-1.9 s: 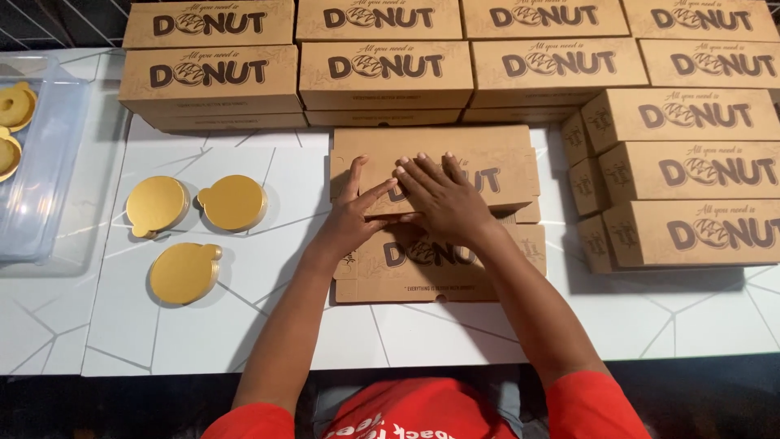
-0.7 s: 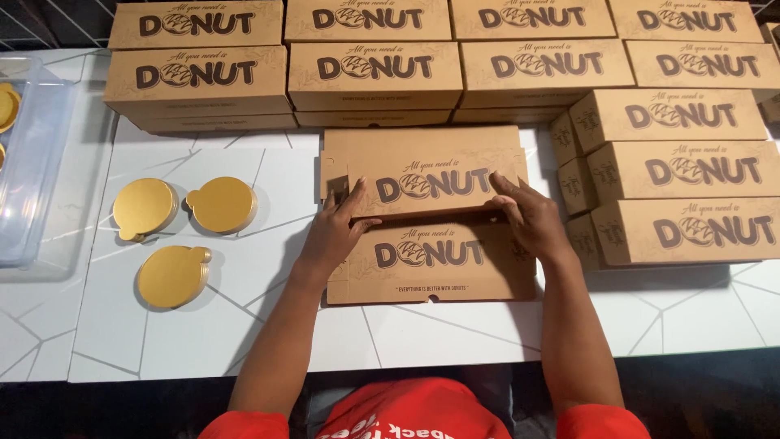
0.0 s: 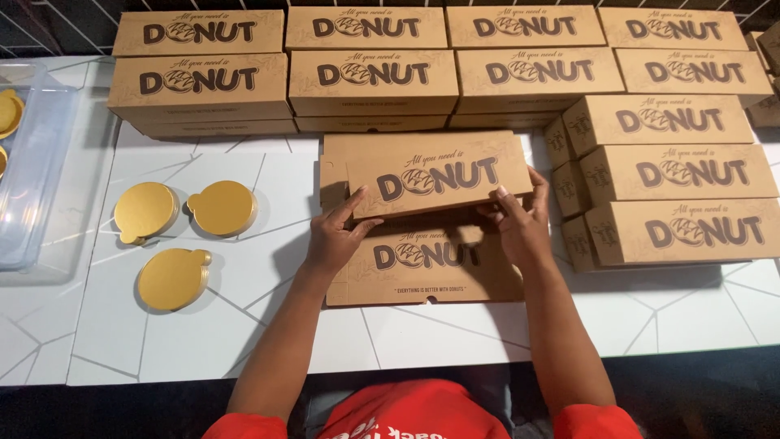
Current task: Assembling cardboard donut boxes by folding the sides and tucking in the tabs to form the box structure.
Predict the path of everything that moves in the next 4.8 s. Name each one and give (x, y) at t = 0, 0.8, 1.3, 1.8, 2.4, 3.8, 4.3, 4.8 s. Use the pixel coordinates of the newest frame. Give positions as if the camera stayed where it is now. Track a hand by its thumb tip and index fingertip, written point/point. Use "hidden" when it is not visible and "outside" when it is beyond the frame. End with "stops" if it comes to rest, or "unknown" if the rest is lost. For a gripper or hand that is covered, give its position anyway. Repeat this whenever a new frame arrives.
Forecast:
assembled cardboard donut box: (436, 178) (701, 80) (690, 92) (695, 101) stops
flat cardboard donut box blank: (424, 227) (424, 227) (424, 227) (424, 227) (425, 215) (461, 258) (429, 222) (422, 221)
left hand: (380, 219)/(366, 185) (357, 210)/(346, 184) (353, 202)/(343, 179) (354, 201)/(340, 184) (357, 309)/(364, 265) (308, 222)/(329, 198) (335, 211)/(329, 217) (333, 221)/(310, 185)
right hand: (500, 192)/(524, 170) (767, 111)/(779, 97) (736, 121)/(748, 106) unknown

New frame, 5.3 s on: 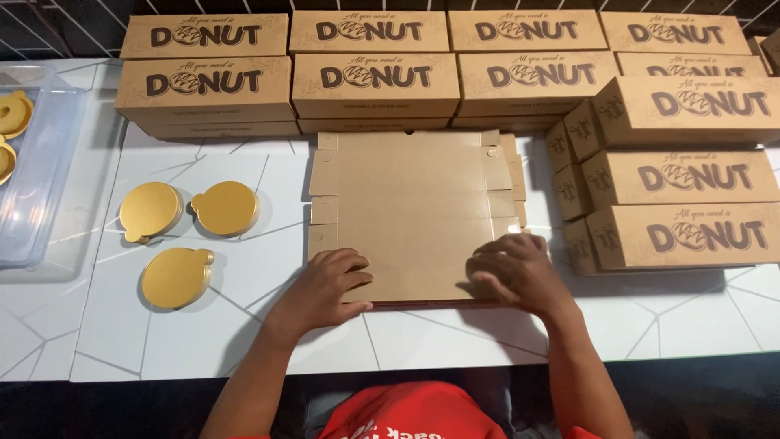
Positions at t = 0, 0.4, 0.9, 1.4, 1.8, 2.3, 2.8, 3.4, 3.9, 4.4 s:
left hand: (369, 309)/(370, 281) (372, 261)/(368, 252) (396, 265)/(390, 231) (380, 259)/(372, 224) (407, 258)/(395, 218) (428, 264)/(414, 221) (425, 295)/(417, 254) (386, 172)/(387, 150) (402, 180)/(401, 169) (397, 189)/(401, 179)
right hand: (477, 273)/(478, 262) (471, 270)/(456, 249) (452, 269)/(435, 244) (457, 279)/(459, 248) (433, 274)/(434, 244) (429, 274)/(430, 240) (430, 276)/(435, 262) (418, 261)/(420, 228) (416, 259)/(419, 227) (412, 193)/(423, 165)

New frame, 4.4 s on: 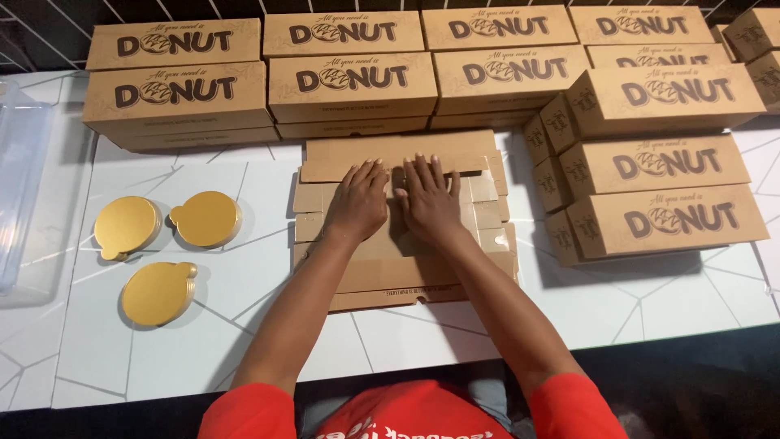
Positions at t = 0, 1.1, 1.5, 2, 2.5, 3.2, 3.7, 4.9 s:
left hand: (383, 190)/(387, 179) (352, 180)/(351, 169) (353, 179)/(352, 166) (351, 228)/(357, 225) (396, 242)/(393, 205) (380, 244)/(389, 213) (385, 242)/(383, 206) (356, 257)/(351, 234)
right hand: (398, 193)/(408, 165) (452, 179)/(444, 171) (445, 177)/(445, 157) (454, 219)/(444, 210) (413, 247)/(406, 219) (425, 247)/(417, 229) (414, 246)/(408, 225) (468, 254)/(467, 233)

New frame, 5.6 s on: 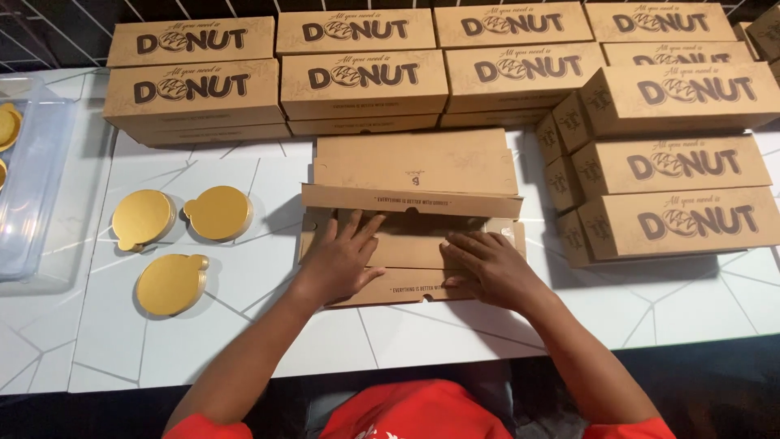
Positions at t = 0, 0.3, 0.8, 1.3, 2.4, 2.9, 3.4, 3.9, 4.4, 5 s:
flat cardboard donut box blank: (412, 228) (413, 216) (406, 186) (412, 193) stops
left hand: (386, 273)/(373, 240) (384, 244)/(371, 232) (381, 174)/(363, 177) (405, 211)/(403, 181) (384, 209)/(378, 178) (355, 203)/(344, 174) (341, 203)/(323, 176) (315, 185)/(313, 166) (319, 167)/(308, 159) (333, 228)/(323, 193)
right hand: (448, 282)/(445, 250) (453, 258)/(452, 234) (466, 177)/(472, 173) (429, 196)/(433, 171) (437, 203)/(441, 175) (456, 204)/(461, 174) (461, 209)/(470, 179) (456, 211)/(472, 178) (455, 215)/(471, 178) (483, 221)/(482, 195)

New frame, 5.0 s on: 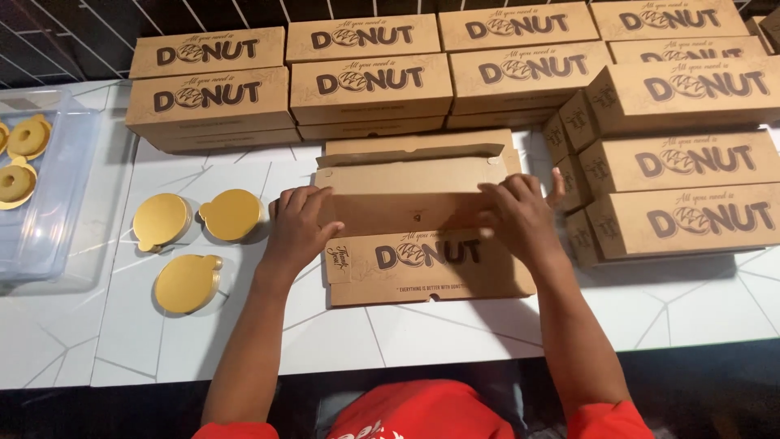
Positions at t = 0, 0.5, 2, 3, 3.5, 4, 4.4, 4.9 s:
flat cardboard donut box blank: (414, 194) (415, 210) (415, 218) (423, 243) (417, 243) stops
left hand: (340, 228)/(329, 194) (351, 273)/(340, 244) (319, 190)/(301, 178) (349, 165)/(344, 174) (350, 179)/(354, 171) stops
right hand: (488, 220)/(486, 193) (491, 275)/(494, 236) (505, 228)/(509, 207) (477, 156)/(485, 154) (463, 181)/(467, 162) stops

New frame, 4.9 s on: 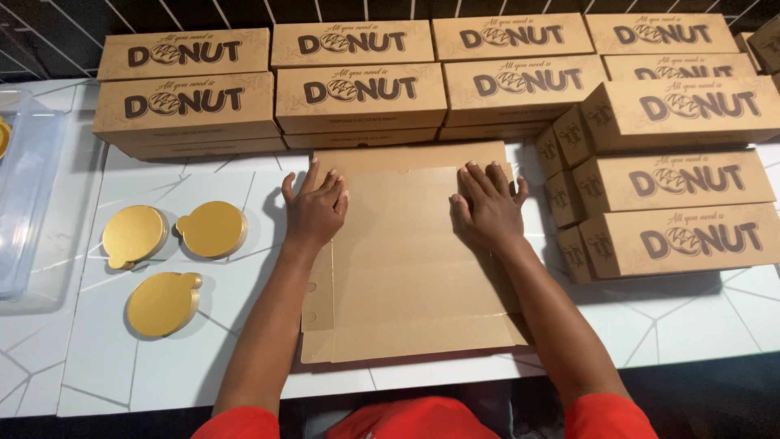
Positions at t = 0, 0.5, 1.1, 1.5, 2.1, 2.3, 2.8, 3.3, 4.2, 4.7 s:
left hand: (344, 191)/(343, 181) (340, 191)/(340, 187) (333, 216)/(302, 197) (334, 216)/(304, 193) (337, 209)/(341, 197) (337, 209)/(343, 185) (339, 211)/(345, 187) (345, 213)/(345, 187) (345, 212)/(344, 189) (349, 221)/(346, 192)
right hand: (458, 196)/(463, 172) (459, 197)/(466, 179) (475, 203)/(505, 179) (476, 200)/(504, 189) (471, 205)/(491, 181) (471, 203)/(499, 182) (475, 202)/(506, 197) (469, 199)/(469, 194) (466, 207)/(464, 182) (464, 212)/(462, 178)

